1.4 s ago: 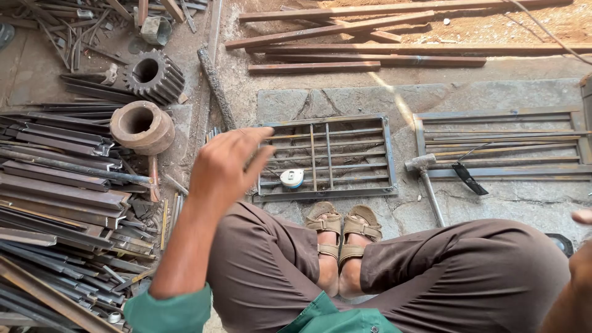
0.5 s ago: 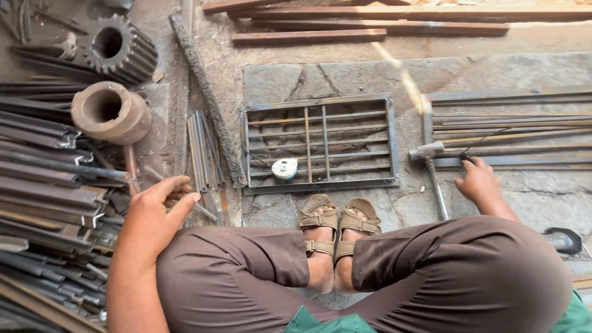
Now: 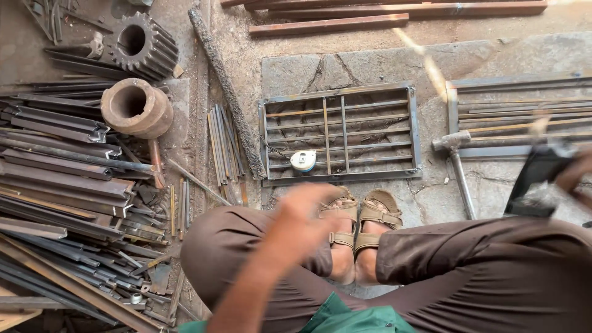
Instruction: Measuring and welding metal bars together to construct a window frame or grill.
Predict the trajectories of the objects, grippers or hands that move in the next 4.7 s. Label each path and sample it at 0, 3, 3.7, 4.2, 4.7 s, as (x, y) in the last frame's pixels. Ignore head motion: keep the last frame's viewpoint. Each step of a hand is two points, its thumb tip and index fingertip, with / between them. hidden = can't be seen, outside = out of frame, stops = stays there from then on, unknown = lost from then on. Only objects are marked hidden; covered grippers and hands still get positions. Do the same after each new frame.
white and blue tape measure: (303, 160) (303, 160) (336, 155) (345, 163) (344, 165)
left hand: (342, 215)/(337, 194) (325, 116)/(312, 91) (348, 162)/(332, 157) (357, 168)/(339, 161) (357, 171)/(341, 163)

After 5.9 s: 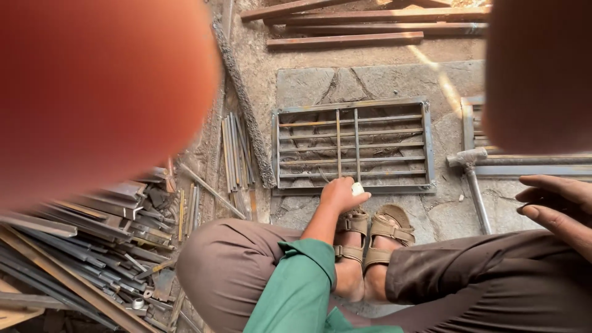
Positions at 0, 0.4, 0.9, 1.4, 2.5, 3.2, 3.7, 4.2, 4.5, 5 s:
white and blue tape measure: (357, 190) (357, 191) (356, 183) (354, 187) (311, 157) (306, 122) (305, 122) (299, 119) (308, 128) hidden
metal-handled hammer: (473, 182) (473, 182) (473, 182) (473, 182) (473, 182) (473, 182) (473, 182) (443, 143) (433, 124) (368, 87)
left hand: (369, 198)/(351, 190) (370, 198)/(352, 188) (368, 195)/(350, 185) (366, 194)/(349, 187) (318, 156)/(319, 148) (315, 118)/(310, 117) (315, 118)/(310, 119) (309, 116)/(305, 114) (324, 127)/(312, 120) (349, 144)/(340, 142)
right hand: (526, 208)/(526, 183) (528, 203)/(525, 180) (526, 209)/(526, 180) (519, 207)/(521, 184) (446, 161)/(443, 161) (436, 194)/(431, 197) (460, 190)/(465, 192) (459, 214)/(471, 214) (449, 198)/(456, 202) (365, 159)/(367, 150)

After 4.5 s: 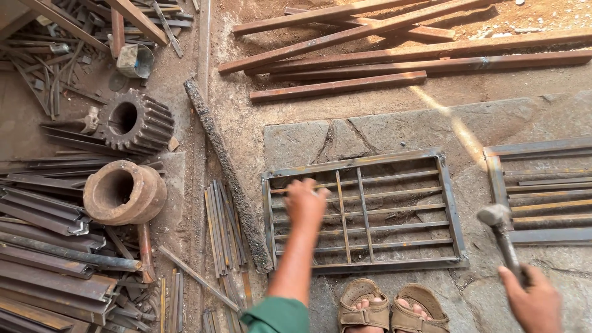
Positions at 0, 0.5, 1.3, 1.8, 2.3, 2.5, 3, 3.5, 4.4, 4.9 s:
white and blue tape measure: (313, 192) hidden hidden hidden hidden hidden hidden hidden (291, 187) (297, 182)
metal-handled hammer: (504, 242) (391, 209) (390, 200) (392, 205) (390, 205) (387, 202) (383, 202) (492, 215) (483, 233) (483, 233)
left hand: (332, 194)/(317, 185) (366, 211)/(354, 208) (365, 211)/(354, 209) (366, 211)/(356, 208) (359, 210)/(353, 208) (364, 212)/(353, 207) (362, 208)/(354, 204) (395, 238)/(359, 199) (301, 190)/(297, 188) (305, 182)/(302, 180)
right hand: (500, 269)/(508, 271) (388, 233)/(389, 216) (386, 223)/(381, 210) (390, 229)/(386, 215) (390, 227)/(388, 212) (383, 227)/(380, 212) (386, 222)/(381, 210) (488, 246)/(502, 227) (477, 246)/(476, 230) (492, 263)/(488, 252)

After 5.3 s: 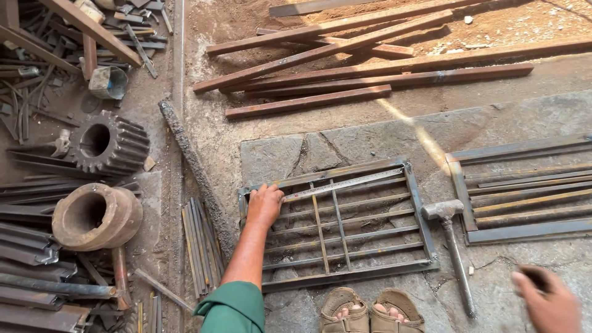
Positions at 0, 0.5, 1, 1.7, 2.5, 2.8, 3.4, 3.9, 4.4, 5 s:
white and blue tape measure: (276, 200) (277, 200) (288, 236) hidden hidden hidden hidden hidden (394, 262) (399, 184)
metal-handled hammer: (451, 240) (451, 240) (451, 240) (408, 273) (358, 222) (357, 221) (377, 219) (439, 217) (456, 248) (456, 248)
left hand: (284, 199)/(282, 198) (286, 200)/(283, 199) (296, 203)/(285, 201) (347, 227)/(337, 231) (338, 228)/(336, 231) (338, 226)/(336, 231) (339, 228)/(335, 232) (340, 227)/(336, 231) (376, 232)/(372, 239) (324, 217)/(322, 219)

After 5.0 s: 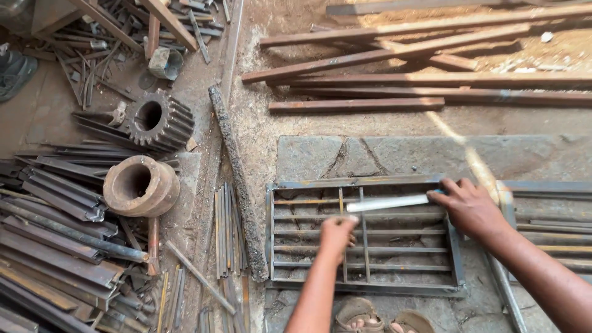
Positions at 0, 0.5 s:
left hand: (354, 217)/(352, 219) (369, 219)/(366, 227)
right hand: (455, 201)/(428, 192) (444, 194)/(423, 188)

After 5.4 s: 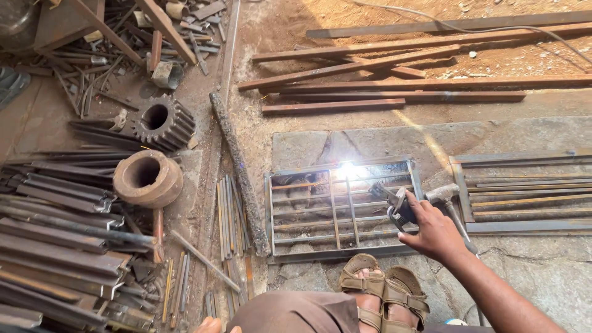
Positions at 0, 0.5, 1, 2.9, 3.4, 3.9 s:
welding electrode holder: (403, 208) (442, 201) (401, 212) (393, 217) (505, 215) (509, 223)
right hand: (403, 235)/(413, 188) (428, 229)/(460, 194) (397, 240)/(412, 198) (385, 245)/(397, 204) (480, 228)/(521, 201) outside/(449, 302)

